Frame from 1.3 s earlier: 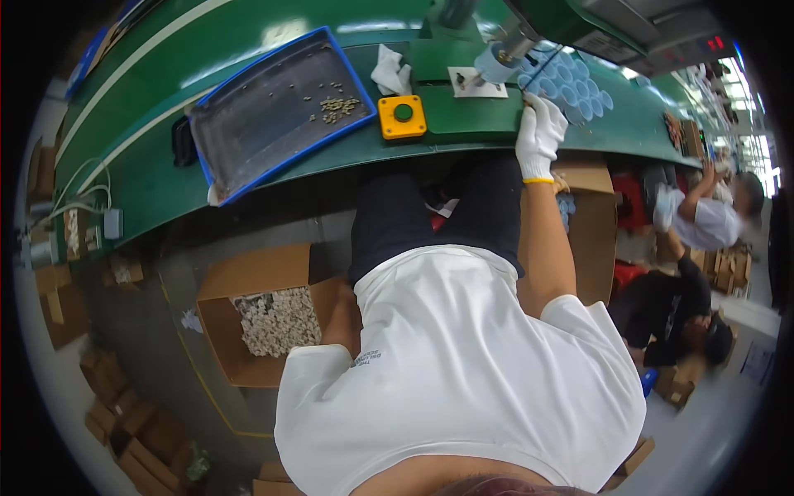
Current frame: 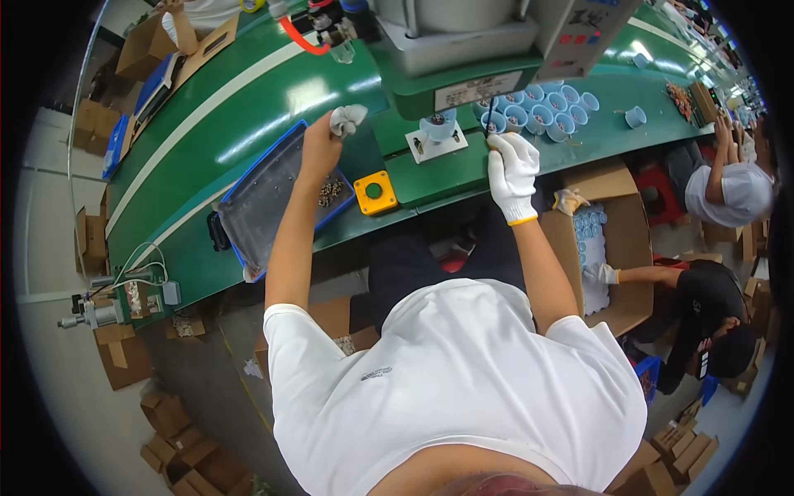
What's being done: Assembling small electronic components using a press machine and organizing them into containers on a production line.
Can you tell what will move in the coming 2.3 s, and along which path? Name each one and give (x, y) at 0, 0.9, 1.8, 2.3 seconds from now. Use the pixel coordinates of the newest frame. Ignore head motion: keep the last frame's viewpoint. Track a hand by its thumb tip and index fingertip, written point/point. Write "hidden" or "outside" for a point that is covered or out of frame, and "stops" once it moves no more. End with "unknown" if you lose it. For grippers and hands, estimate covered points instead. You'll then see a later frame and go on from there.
crumpled white tissue: (347, 119) (373, 142) (365, 149) (359, 147)
left hand: (342, 121)/(343, 117) (361, 138)/(360, 136) (347, 138)/(348, 134) (353, 283)/(358, 286)
right hand: (495, 152)/(494, 139) (547, 182)/(540, 166) (614, 305)/(591, 316) (464, 159)/(480, 119)

